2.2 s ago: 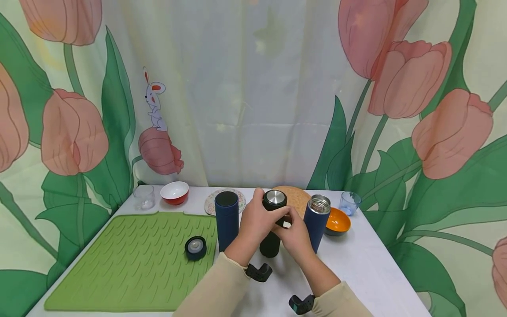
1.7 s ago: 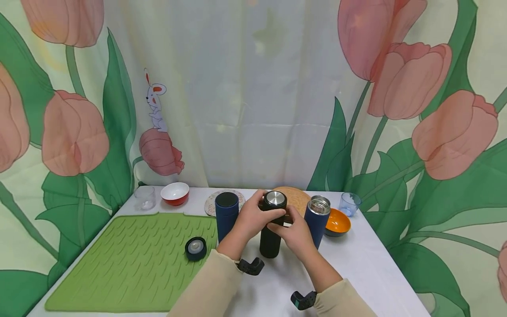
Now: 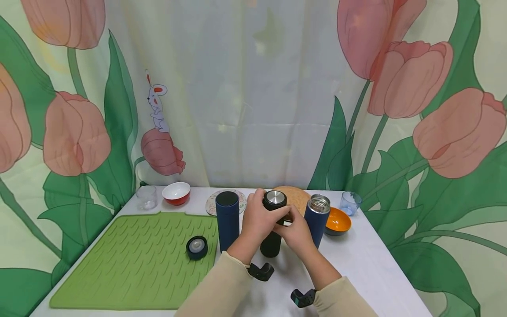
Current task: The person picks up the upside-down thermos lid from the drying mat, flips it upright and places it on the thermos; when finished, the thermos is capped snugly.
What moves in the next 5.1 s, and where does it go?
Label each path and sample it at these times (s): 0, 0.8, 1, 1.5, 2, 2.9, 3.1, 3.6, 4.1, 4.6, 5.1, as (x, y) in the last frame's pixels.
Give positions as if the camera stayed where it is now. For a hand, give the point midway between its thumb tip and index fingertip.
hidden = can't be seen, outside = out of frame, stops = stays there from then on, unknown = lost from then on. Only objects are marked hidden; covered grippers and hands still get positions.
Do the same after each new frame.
navy thermos lid with steel top: (196, 247) (196, 247) (196, 247) (196, 247) (196, 247) (196, 248) (196, 247) (195, 237) (262, 251) stops
left hand: (282, 203) (283, 202) (283, 202) (284, 201) (266, 226) (195, 254) (197, 250) (198, 239) (265, 253) (271, 252) (261, 250)
right hand: (276, 218) (278, 219) (277, 218) (275, 217) (275, 217) (296, 240) (296, 244) (289, 251) (269, 248) (268, 251) (268, 252)

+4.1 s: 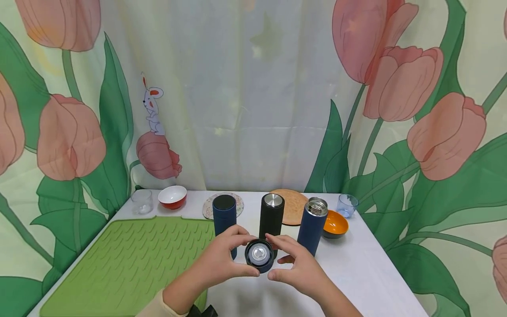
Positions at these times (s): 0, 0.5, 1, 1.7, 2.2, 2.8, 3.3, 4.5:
navy thermos lid with steel top: (260, 255) (264, 254) (263, 255) (261, 258) (257, 247) (264, 249) (264, 249) (319, 203)
left hand: (263, 257) (269, 256) (259, 254) (263, 257) (261, 253) (270, 253) (271, 254) (329, 204)
right hand: (267, 252) (267, 255) (266, 256) (268, 259) (270, 243) (271, 249) (329, 210) (318, 218)

